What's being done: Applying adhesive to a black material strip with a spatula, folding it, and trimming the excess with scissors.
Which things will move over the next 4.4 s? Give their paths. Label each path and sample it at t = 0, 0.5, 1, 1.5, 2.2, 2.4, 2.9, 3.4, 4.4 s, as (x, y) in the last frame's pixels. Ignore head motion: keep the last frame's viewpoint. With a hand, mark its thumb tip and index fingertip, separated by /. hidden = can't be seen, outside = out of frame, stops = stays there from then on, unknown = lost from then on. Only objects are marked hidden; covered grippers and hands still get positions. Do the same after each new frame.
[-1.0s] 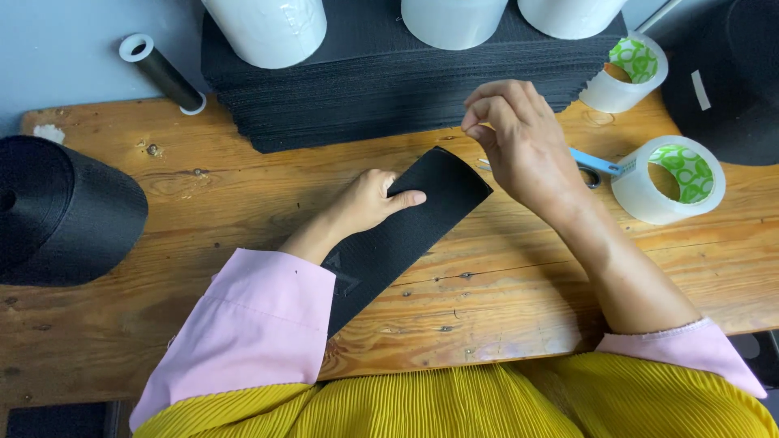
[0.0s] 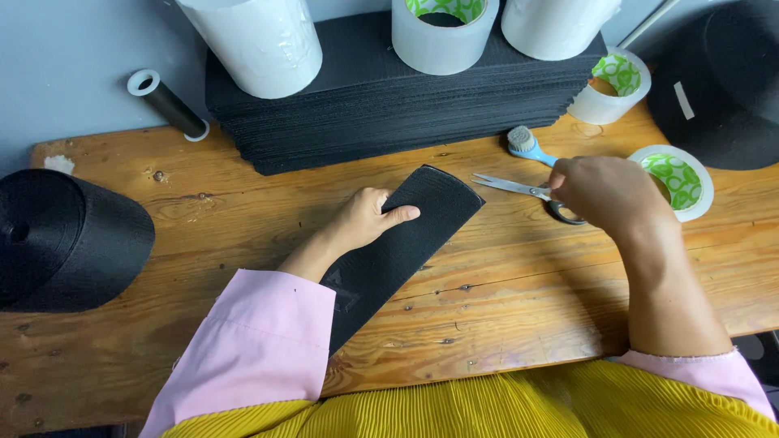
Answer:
black material strip: (392, 252) (391, 254) (393, 253) (389, 258) (388, 262) (387, 261) (367, 245) (358, 233) (358, 235)
black-handled scissors: (536, 192) (531, 188) (528, 189) (507, 174) (506, 169) (492, 175) (473, 186) (456, 199) (448, 198)
left hand: (416, 213)/(389, 223) (416, 213)/(391, 223) (417, 214)/(398, 221) (416, 216)/(403, 220) (421, 214)/(385, 227) (416, 215)/(385, 227) (390, 199)/(369, 215) (368, 191)/(366, 192) (364, 193)/(366, 187)
right hand: (561, 195)/(559, 198) (571, 205)/(563, 188) (553, 201)/(560, 193) (533, 193)/(526, 189) (525, 189)/(524, 177) (502, 200)/(497, 191) (473, 218)/(474, 212) (453, 234)/(470, 218) (442, 232)/(458, 220)

